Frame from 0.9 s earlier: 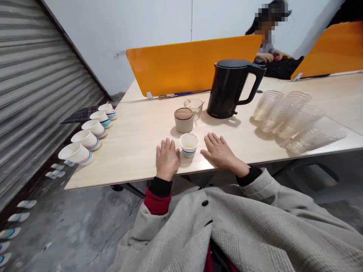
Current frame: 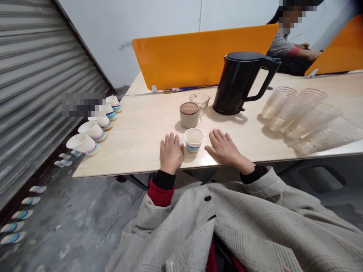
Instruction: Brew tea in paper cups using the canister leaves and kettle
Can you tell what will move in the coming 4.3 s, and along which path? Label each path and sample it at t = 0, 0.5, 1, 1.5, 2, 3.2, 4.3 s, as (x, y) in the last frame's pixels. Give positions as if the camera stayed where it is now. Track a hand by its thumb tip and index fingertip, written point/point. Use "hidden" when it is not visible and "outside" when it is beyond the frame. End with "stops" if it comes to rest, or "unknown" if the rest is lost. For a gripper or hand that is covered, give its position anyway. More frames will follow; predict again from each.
striped paper cup: (194, 140) (194, 140) (194, 140) (84, 163) (69, 164) (71, 162) (71, 162)
left hand: (181, 144)/(177, 136) (188, 150)/(182, 132) (203, 149)/(193, 134) (104, 160)/(85, 158) (85, 162)/(68, 162) (103, 177)/(74, 167) (190, 145)/(189, 140)

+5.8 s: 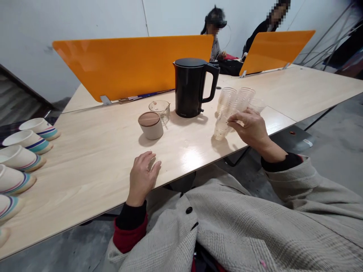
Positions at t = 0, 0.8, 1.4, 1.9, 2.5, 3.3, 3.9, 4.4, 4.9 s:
beige tea canister: (151, 128) (151, 128) (151, 128) (151, 128) (152, 129) (189, 143) (191, 153) (190, 168) (155, 182)
round wooden lid: (149, 119) (149, 119) (149, 119) (149, 119) (149, 120) (191, 132) (191, 146) (190, 163) (153, 177)
clear plastic cup: (235, 119) (158, 158) (158, 157) (159, 156) (158, 157) (154, 160) (154, 160) (154, 160) (156, 151)
left hand: (159, 161)/(157, 156) (147, 160)/(147, 153) (147, 160)/(148, 153) (152, 162)/(153, 152) (152, 162)/(153, 152) (172, 181)/(166, 167) (201, 159)/(181, 139) (203, 178)/(178, 154) (172, 186)/(138, 169)
right hand: (229, 120)/(228, 123) (162, 156)/(160, 162) (162, 151)/(155, 144) (148, 123)/(148, 111) (143, 130)/(141, 113) (183, 142)/(181, 121) (182, 157)/(182, 135) (188, 159)/(178, 132) (161, 152)/(161, 155)

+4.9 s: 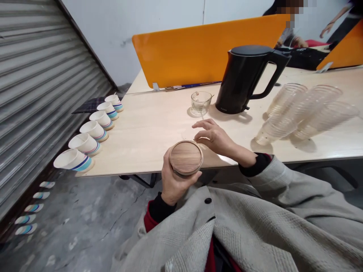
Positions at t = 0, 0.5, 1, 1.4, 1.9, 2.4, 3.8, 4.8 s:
beige tea canister: (186, 162) (192, 142) (196, 141) stops
round wooden lid: (186, 157) (193, 136) (196, 135) (197, 137) (196, 138) (209, 118) (215, 133) (215, 133)
clear plastic cup: (192, 136) (193, 120) (193, 118) (191, 121) stops
long gold spoon: hidden hidden hidden hidden hidden hidden (219, 86) (201, 128)
left hand: (200, 171)/(176, 146) (204, 149)/(186, 131) (207, 151)/(190, 128) (209, 153)/(191, 129) (207, 155)/(193, 131) stops
right hand: (195, 139)/(195, 142) (196, 121)/(196, 125) (199, 123)/(195, 126) (195, 147)/(189, 125) (187, 148)/(184, 134) (203, 125)/(199, 113) (241, 89)/(235, 88) (221, 140)/(210, 144)

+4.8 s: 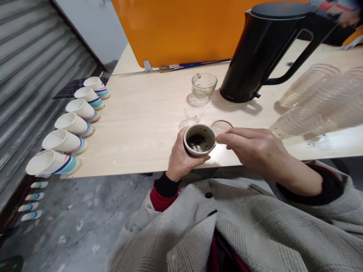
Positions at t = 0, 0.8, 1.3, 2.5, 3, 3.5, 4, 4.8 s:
beige tea canister: (199, 143) (199, 142) (200, 142) (199, 141) (201, 142) (205, 149) (203, 151) (150, 100)
round wooden lid: (222, 128) (222, 128) (222, 128) (222, 128) (222, 131) (215, 146) (204, 149) (145, 88)
long gold spoon: (214, 140) (218, 129) (223, 99) (212, 88) (212, 86) hidden hidden hidden
left hand: (211, 157)/(192, 127) (211, 156)/(192, 127) (210, 155)/(191, 127) (210, 155)/(192, 127) (212, 158)/(194, 128) (218, 169)/(204, 133) (214, 165)/(203, 135) (160, 103)/(142, 88)
right hand: (230, 141)/(216, 146) (239, 113)/(237, 117) (246, 103)/(234, 103) (216, 78)/(218, 76) (213, 137)/(213, 120) (210, 151)/(204, 119) (197, 158)/(188, 139) (227, 145)/(220, 134)

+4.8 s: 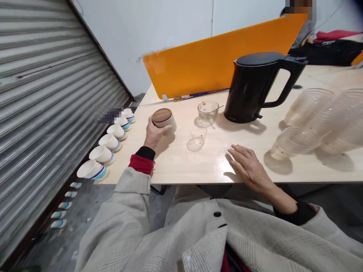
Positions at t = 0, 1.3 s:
beige tea canister: (164, 123) (177, 115)
round wooden lid: (162, 116) (175, 108)
right hand: (231, 161)/(225, 151) (283, 146)/(334, 121)

